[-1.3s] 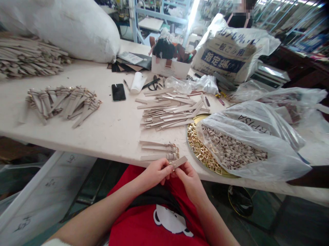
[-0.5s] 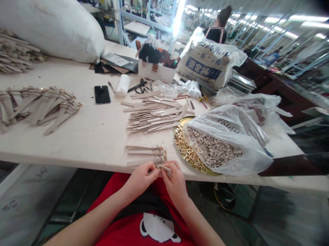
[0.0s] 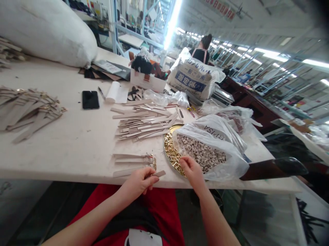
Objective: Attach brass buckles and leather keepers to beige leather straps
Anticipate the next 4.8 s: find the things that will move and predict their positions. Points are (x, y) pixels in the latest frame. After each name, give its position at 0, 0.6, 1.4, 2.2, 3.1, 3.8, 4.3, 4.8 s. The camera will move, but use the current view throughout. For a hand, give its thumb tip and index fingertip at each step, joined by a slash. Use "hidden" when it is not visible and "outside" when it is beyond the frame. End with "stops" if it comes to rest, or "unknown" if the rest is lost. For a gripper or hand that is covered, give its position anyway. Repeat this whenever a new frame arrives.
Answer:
beige leather strap: (158, 175) (160, 166) (154, 177) (155, 178) (149, 183) (147, 187) stops
brass buckle: hidden hidden hidden (149, 182) hidden (160, 187) (161, 185) (162, 188)
beige leather keeper loop: hidden (166, 163) (156, 178) (152, 181) (153, 185) (149, 187) (151, 187) (151, 189)
left hand: (158, 179)/(156, 181) (160, 168)/(157, 174) (153, 181)/(148, 188) (148, 181)/(152, 178) (148, 189)/(152, 185) (151, 188)/(152, 187) (152, 190)/(156, 187) (154, 191)/(149, 203)
right hand: (180, 163)/(178, 162) (165, 165)/(167, 162) (160, 179)/(157, 175) (157, 179)/(153, 178) (157, 179)/(159, 183) (153, 184)/(153, 185) (155, 182)/(155, 184) (156, 185)/(153, 185)

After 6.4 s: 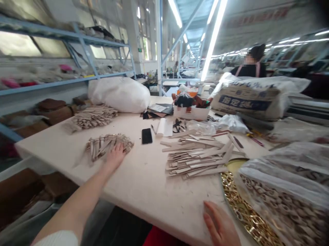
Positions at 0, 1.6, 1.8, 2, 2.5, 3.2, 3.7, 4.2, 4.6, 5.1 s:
beige leather strap: hidden outside outside outside (228, 234) (234, 231) (238, 230) (221, 242) (232, 216) (226, 225)
left hand: (127, 151)/(125, 143) outside outside outside (207, 233)/(202, 235) (228, 229)/(231, 218) (233, 234)/(233, 236) (236, 237)/(232, 230) (235, 227)/(230, 234) (228, 234)/(230, 242)
right hand: (206, 218)/(205, 205) outside outside outside (281, 245)/(269, 231) (235, 227)/(228, 222) (288, 205)/(281, 201) (277, 199)/(279, 202) (259, 216)/(248, 205) (253, 217)/(246, 210)

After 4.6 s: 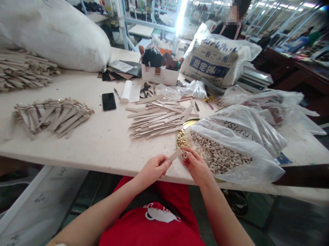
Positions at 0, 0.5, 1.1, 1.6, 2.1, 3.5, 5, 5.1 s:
beige leather strap: (172, 158) (168, 164) (170, 166) (170, 162) (169, 159) (169, 164) (174, 167) (172, 165)
beige leather keeper loop: (185, 155) (181, 157) (177, 162) hidden hidden hidden hidden hidden
left hand: (171, 163)/(169, 168) (167, 168)/(168, 172) (166, 169)/(166, 175) (168, 162)/(169, 167) (171, 161)/(171, 168) (167, 169)/(165, 174) (173, 168)/(172, 170) (172, 167)/(170, 172)
right hand: (188, 154)/(185, 149) (184, 155)/(182, 152) (176, 163)/(176, 159) (173, 165)/(171, 163) (185, 156)/(185, 157) (168, 169)/(166, 168) (188, 161)/(185, 161) (203, 152)/(200, 150)

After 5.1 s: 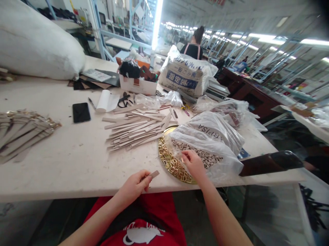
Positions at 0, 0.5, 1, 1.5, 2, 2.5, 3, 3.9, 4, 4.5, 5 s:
beige leather strap: (153, 176) (156, 176) (150, 175) (149, 180) (146, 185) (147, 189) (146, 186) (144, 193) (145, 192) (145, 197) (144, 196)
brass buckle: hidden hidden hidden (145, 182) (145, 181) (150, 183) (153, 181) hidden hidden hidden hidden
beige leather keeper loop: hidden (173, 157) (154, 171) (152, 179) (148, 188) (148, 192) (147, 193) (146, 193) (146, 192) (146, 196) (146, 196)
left hand: (153, 178)/(152, 183) (154, 178)/(152, 184) (148, 178)/(147, 184) (145, 184)/(149, 178) (145, 182)/(144, 179) (148, 185)/(146, 186) (146, 190)/(145, 188) (142, 197)/(146, 192) (141, 197)/(145, 196) (145, 197)/(143, 199) (145, 196)/(141, 211)
right hand: (182, 157)/(180, 156) (172, 158)/(174, 158) (155, 173)/(157, 172) (153, 178)/(154, 176) (149, 183)/(146, 181) (149, 187)/(148, 187) (150, 181)/(152, 177) (150, 190)/(149, 189) (151, 188)/(149, 188) (150, 194)/(148, 195) (150, 194)/(148, 193)

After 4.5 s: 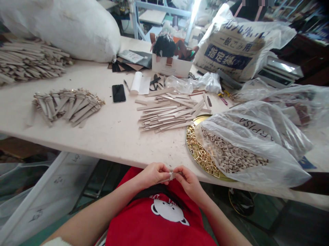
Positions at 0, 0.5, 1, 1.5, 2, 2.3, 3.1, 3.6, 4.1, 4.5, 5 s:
beige leather strap: (171, 176) (171, 175) (170, 175) (171, 175) (170, 174) (171, 175) (169, 175) (169, 174) (166, 174) (170, 178) (160, 151)
brass buckle: hidden hidden hidden hidden hidden hidden hidden (178, 175) (177, 173) (175, 178) (166, 150)
beige leather keeper loop: hidden hidden hidden hidden hidden (172, 175) (170, 175) (169, 173) (169, 174) (170, 177) (162, 151)
beige leather keeper loop: (173, 176) (172, 175) (172, 176) (173, 176) (174, 176) (175, 176) (173, 176) (173, 173) (172, 174) (173, 178) (164, 151)
left hand: (173, 176)/(169, 177) (172, 175)/(167, 186) (171, 177)/(167, 185) (170, 179)/(167, 186) (169, 179)/(168, 185) (171, 178)/(166, 183) (171, 176)/(166, 183) (168, 175)/(167, 182) (165, 177)/(162, 182) (169, 179)/(165, 183) (160, 147)/(155, 148)
right hand: (176, 175)/(174, 175) (176, 175)/(174, 173) (176, 176)/(173, 175) (175, 176)/(173, 175) (175, 176)/(173, 175) (178, 172)/(175, 173) (175, 171)/(171, 172) (174, 178)/(169, 172) (174, 177)/(172, 176) (174, 180)/(172, 181) (176, 158)/(174, 156)

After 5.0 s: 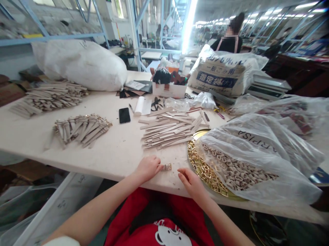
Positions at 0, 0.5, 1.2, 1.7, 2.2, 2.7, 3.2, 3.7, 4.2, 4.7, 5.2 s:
beige leather strap: (162, 167) (154, 168) stops
beige leather strap: hidden hidden (171, 191) (171, 190) (164, 160) (162, 163) (165, 188) (164, 201) (181, 181) (186, 177) (183, 181)
beige leather keeper loop: hidden hidden hidden (212, 163) (186, 179) (186, 179) (189, 179) (183, 186) hidden hidden hidden
left hand: (163, 163)/(159, 165) (163, 138)/(163, 138) (185, 184)/(185, 188) (179, 186)/(184, 182) (165, 160)/(164, 154) (174, 168)/(172, 166) (177, 179)/(179, 178) (181, 190)/(184, 187) (185, 185)/(186, 178) (188, 178)/(186, 185) (185, 183)/(182, 189)
right hand: (180, 175)/(178, 172) (180, 176)/(177, 177) (213, 163)/(211, 161) (214, 163)/(216, 166) (188, 180)/(187, 180) (189, 179)/(189, 181) (191, 178)/(190, 177) (185, 184)/(184, 186) (186, 184)/(186, 185) (218, 155)/(218, 158) (207, 166)/(207, 168)

